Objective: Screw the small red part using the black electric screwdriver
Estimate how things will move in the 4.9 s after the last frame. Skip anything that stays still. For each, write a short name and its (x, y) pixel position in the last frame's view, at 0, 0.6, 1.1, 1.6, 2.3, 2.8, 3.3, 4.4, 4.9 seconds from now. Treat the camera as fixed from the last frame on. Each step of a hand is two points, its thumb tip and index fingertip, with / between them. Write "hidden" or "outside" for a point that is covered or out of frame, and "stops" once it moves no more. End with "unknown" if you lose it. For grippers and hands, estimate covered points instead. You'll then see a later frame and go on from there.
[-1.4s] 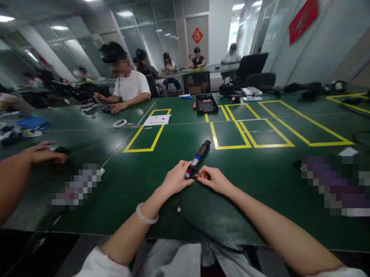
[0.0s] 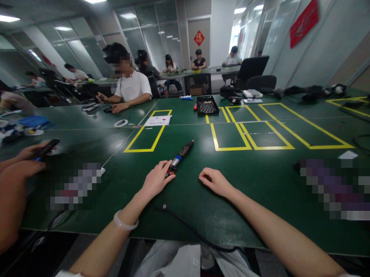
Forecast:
black and blue electric screwdriver: (179, 158) (132, 159) (134, 156) (136, 157) (136, 157) (136, 157) (163, 159) (203, 161) (205, 161)
small red part: (169, 174) (147, 171) (126, 169) (200, 173) (198, 175) (197, 176) stops
left hand: (174, 175)/(173, 162) (126, 175)/(124, 165) (133, 170)/(130, 168) (199, 172)/(201, 165) (198, 177)/(200, 174) (149, 168)/(143, 154) unknown
right hand: (201, 178)/(202, 181) (200, 179)/(201, 182) (200, 179)/(199, 181) (200, 179)/(199, 171) (200, 175)/(201, 173) (199, 178)/(200, 177) stops

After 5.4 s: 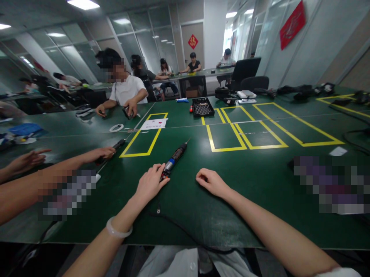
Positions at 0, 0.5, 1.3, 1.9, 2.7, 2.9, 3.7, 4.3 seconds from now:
black and blue electric screwdriver: (173, 160) (128, 163) (121, 166) (121, 166) (121, 166) (121, 166) (158, 163) (183, 161)
small red part: (164, 176) (165, 176) (168, 177) (193, 182) (193, 178) (194, 178) (192, 180) (193, 180)
left hand: (168, 178)/(166, 164) (123, 179)/(118, 170) (168, 171)/(171, 170) (194, 177)/(197, 170) (191, 177)/(194, 176) (173, 172)/(175, 164) unknown

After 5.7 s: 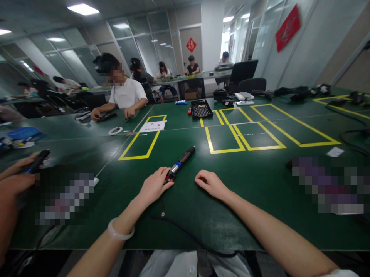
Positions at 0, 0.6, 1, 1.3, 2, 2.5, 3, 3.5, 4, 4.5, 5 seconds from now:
black and blue electric screwdriver: (180, 164) (125, 169) (123, 167) (119, 172) (119, 172) (119, 172) (119, 172) (121, 171) (156, 166) (193, 164) (195, 165)
small red part: (166, 180) (160, 180) (156, 179) (152, 179) (191, 182) (193, 180) (191, 183) stops
left hand: (173, 182)/(172, 170) (119, 188)/(115, 179) (114, 188)/(110, 189) (151, 176)/(151, 174) (191, 177)/(194, 176) (193, 181)/(194, 180) (133, 180)/(119, 167) (120, 189)/(113, 181) (159, 184)/(153, 176) (191, 187)/(188, 173) (195, 184)/(190, 174)
right hand: (196, 180)/(198, 183) (196, 182)/(197, 185) (196, 182)/(196, 185) (195, 183)/(196, 186) (193, 183)/(195, 185) (194, 183)/(194, 180) (193, 185)/(194, 182) (193, 186)/(194, 183) (193, 187)/(194, 184) (195, 187)/(196, 184) (194, 183)/(196, 185)

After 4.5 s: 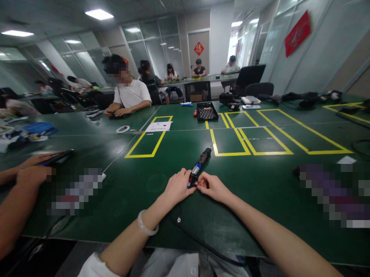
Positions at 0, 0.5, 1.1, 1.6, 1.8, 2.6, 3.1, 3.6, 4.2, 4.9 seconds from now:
black and blue electric screwdriver: (199, 165) (201, 166) (198, 165) (187, 164) (168, 163) (130, 165) (133, 167) (133, 167) (133, 167) hidden
small red part: (196, 184) (194, 184) (187, 180) (175, 178) (156, 177) (120, 179) (189, 179) (197, 182) stops
left hand: (194, 187)/(192, 174) (199, 185)/(195, 175) (193, 185)/(189, 170) (181, 183)/(177, 170) (163, 179)/(159, 169) (126, 179)/(121, 181) (191, 179)/(194, 169) (197, 181)/(200, 173) (190, 185)/(191, 182) unknown

